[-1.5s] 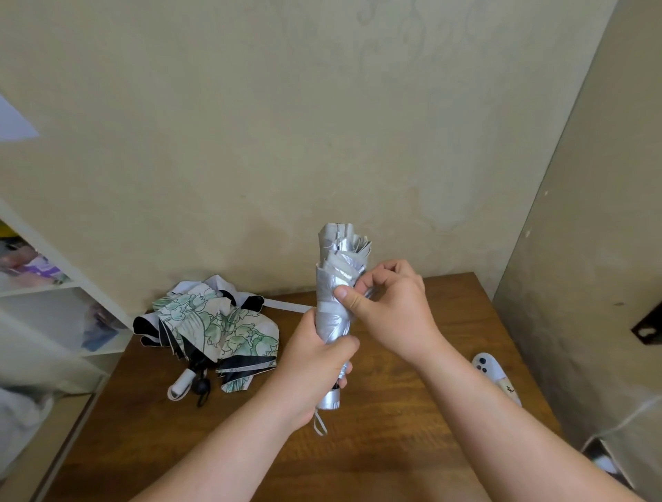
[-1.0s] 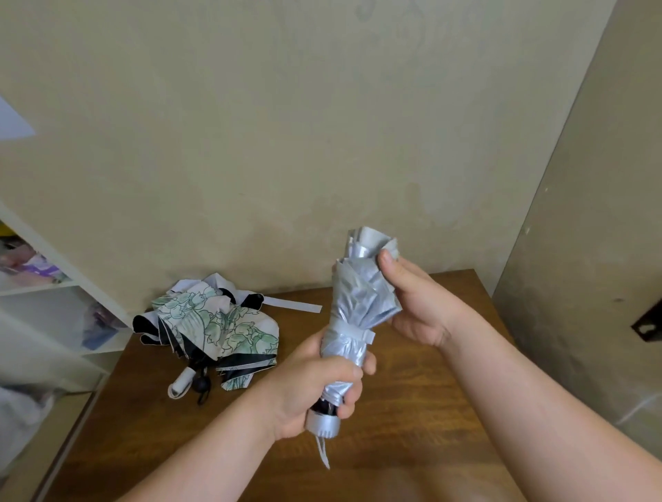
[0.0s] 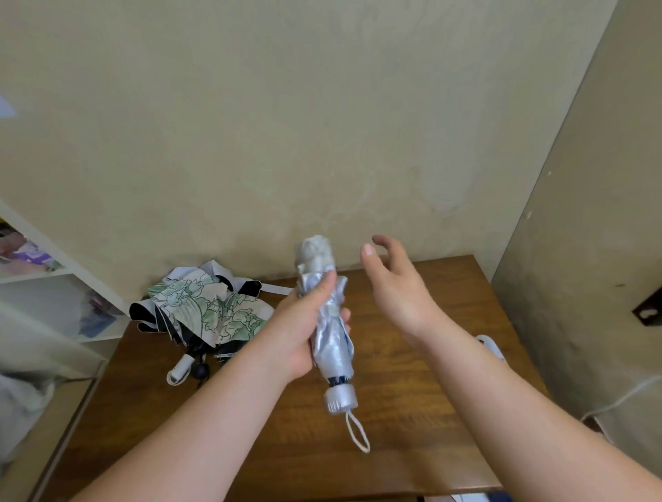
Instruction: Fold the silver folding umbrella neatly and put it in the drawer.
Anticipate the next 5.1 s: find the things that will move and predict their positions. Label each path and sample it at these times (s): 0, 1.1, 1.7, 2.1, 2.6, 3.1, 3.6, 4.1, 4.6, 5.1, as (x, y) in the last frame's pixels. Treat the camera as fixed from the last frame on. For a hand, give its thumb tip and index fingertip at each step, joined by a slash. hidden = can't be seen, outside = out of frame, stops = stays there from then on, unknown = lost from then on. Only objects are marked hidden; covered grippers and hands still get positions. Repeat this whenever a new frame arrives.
silver folding umbrella: (327, 316) (303, 300) (306, 316) (305, 312) (308, 315) (306, 310) (294, 294) (370, 324) (433, 359) outside
left hand: (343, 275)/(347, 287) (316, 279)/(311, 276) (318, 280)/(318, 286) (317, 273)/(316, 280) (320, 271)/(323, 283) (320, 268)/(323, 279) (307, 260)/(301, 256) (311, 245)/(345, 254) (446, 324)/(430, 288) outside
right hand: (361, 248)/(365, 244) (345, 332)/(342, 332) (332, 339)/(331, 339) (340, 335)/(336, 328) (338, 344)/(334, 341) (334, 337)/(329, 316) (343, 327)/(339, 326) (353, 356)/(365, 350) (449, 382)/(432, 393) outside

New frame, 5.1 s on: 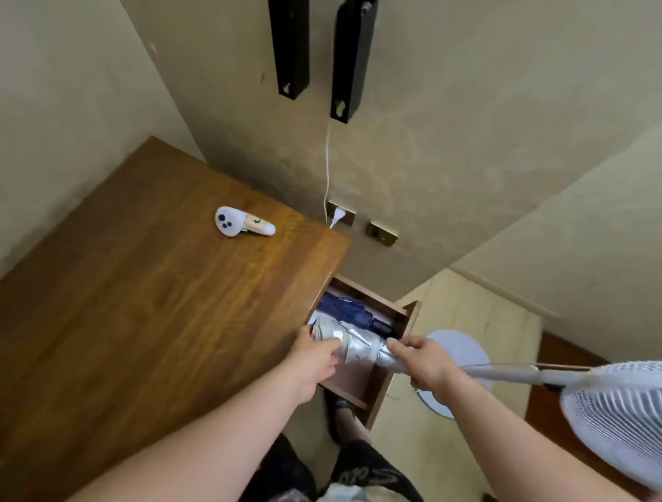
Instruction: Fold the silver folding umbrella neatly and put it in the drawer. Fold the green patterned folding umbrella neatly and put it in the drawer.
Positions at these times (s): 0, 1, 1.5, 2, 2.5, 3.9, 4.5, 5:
silver folding umbrella: (361, 345) (333, 325) (329, 320) (289, 365) hidden hidden hidden hidden
right hand: (385, 340)/(394, 353) (347, 335)/(348, 328) (360, 304)/(362, 311) (182, 326)/(177, 311) outside outside outside outside

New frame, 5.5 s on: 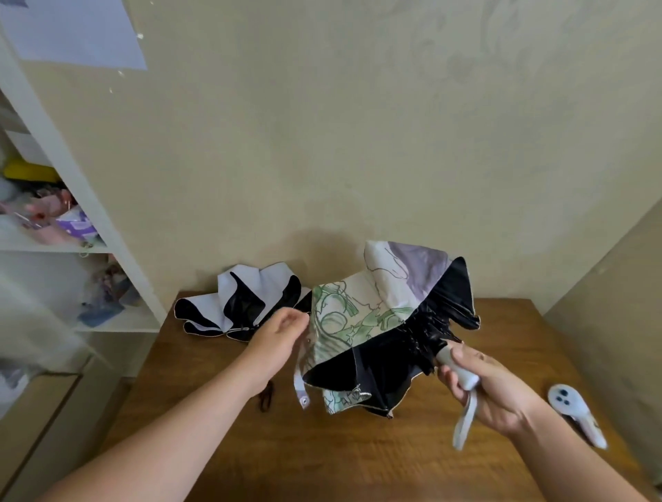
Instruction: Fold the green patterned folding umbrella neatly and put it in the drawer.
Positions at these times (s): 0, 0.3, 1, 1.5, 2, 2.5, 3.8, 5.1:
green patterned folding umbrella: (381, 324) (364, 348) (383, 367) (386, 373) (375, 369) (369, 362) (384, 372) (369, 388)
left hand: (307, 312)/(312, 318) (327, 277)/(326, 281) (330, 301)/(332, 301) (355, 335)/(369, 318) (332, 264)/(334, 274) (298, 367)/(302, 377) (356, 313)/(359, 307) (377, 328)/(378, 318)
right hand: (456, 363)/(430, 344) (461, 359)/(426, 350) (439, 328)/(445, 355) (439, 335)/(438, 354) (432, 344)/(432, 365) (448, 354)/(452, 373) (439, 364)/(438, 341) (420, 380)/(422, 369)

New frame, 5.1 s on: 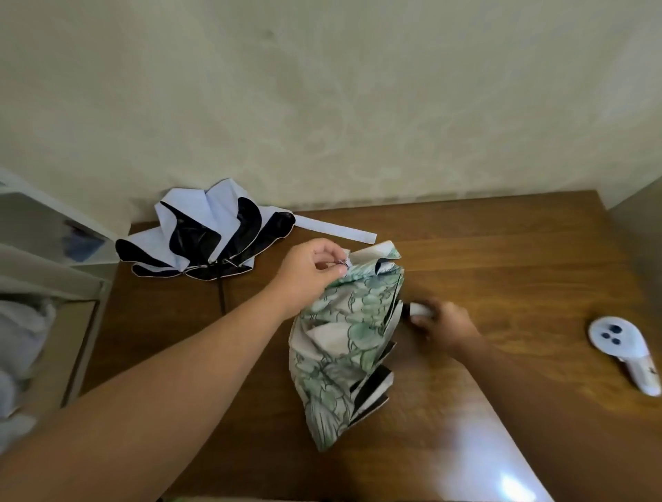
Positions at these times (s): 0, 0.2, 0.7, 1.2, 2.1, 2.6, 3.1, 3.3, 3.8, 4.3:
green patterned folding umbrella: (344, 333) (351, 312) (351, 301) (352, 317) (348, 335) (349, 348) (346, 317) (347, 323) (341, 319) (351, 328)
left hand: (345, 270)/(345, 257) (347, 272)/(352, 244) (292, 341)/(290, 347) (333, 417)/(328, 414) (313, 390)/(309, 399) (303, 379)/(307, 379) (318, 306)/(315, 290) (325, 303)/(321, 293) (278, 359)/(290, 354) (333, 389)/(343, 372)
right hand: (412, 319)/(418, 302) (425, 303)/(431, 278) (388, 408)/(385, 388) (357, 408)/(343, 419) (400, 419)/(411, 424) (388, 403)/(387, 388) (392, 438)/(395, 403) (335, 420)/(351, 390) (343, 402)/(347, 386) (375, 405)/(372, 396)

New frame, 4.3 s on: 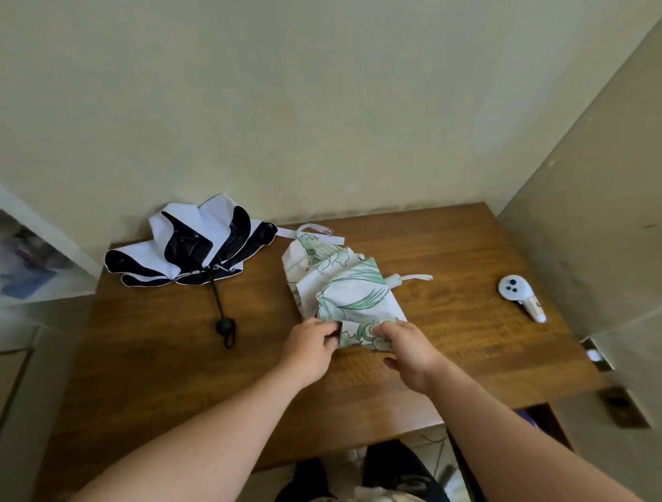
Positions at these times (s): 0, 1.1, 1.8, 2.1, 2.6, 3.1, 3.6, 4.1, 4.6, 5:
green patterned folding umbrella: (343, 291) (347, 299) (348, 309) (352, 311) (356, 318) (355, 321) (353, 331) (351, 334) (352, 329) (355, 327)
left hand: (337, 336)/(341, 326) (336, 351)/(340, 363) (329, 368)/(334, 364) (350, 371)/(345, 374) (350, 377)/(347, 394) (339, 387)/(340, 393) (343, 417)/(342, 411) (350, 428)/(352, 415) (342, 354)/(345, 363) (336, 331)/(336, 326)
right hand: (374, 331)/(370, 328) (391, 366)/(391, 349) (395, 381)/(396, 369) (402, 388)/(401, 372) (410, 407)/(401, 387) (411, 409)/(406, 393) (404, 429)/(405, 419) (406, 426)/(406, 419) (390, 343)/(401, 335) (383, 317)/(391, 304)

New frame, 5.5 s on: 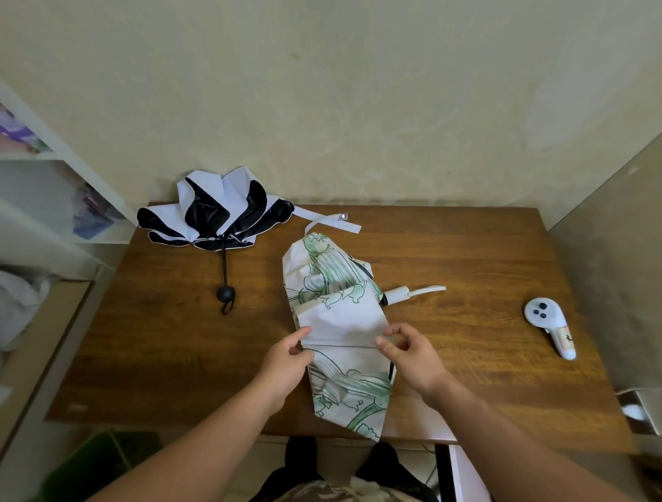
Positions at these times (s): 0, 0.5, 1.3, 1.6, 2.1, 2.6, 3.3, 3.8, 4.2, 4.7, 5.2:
left hand: (311, 349)/(311, 325) (315, 394)/(320, 366) (322, 406)/(323, 376) (317, 373)/(321, 358) (325, 378)/(326, 357) (315, 379)/(319, 372) (319, 377)/(314, 367) (330, 405)/(329, 370) (321, 396)/(326, 393) (314, 406)/(316, 404) (322, 427)/(340, 414)
right hand: (376, 339)/(382, 336) (372, 393)/(383, 379) (373, 397)/(374, 387) (390, 369)/(384, 357) (386, 357)/(379, 348) (390, 385)/(391, 375) (392, 385)/(390, 385) (388, 402)/(386, 386) (388, 409)/(390, 408) (381, 429)/(381, 426) (384, 433)/(382, 429)

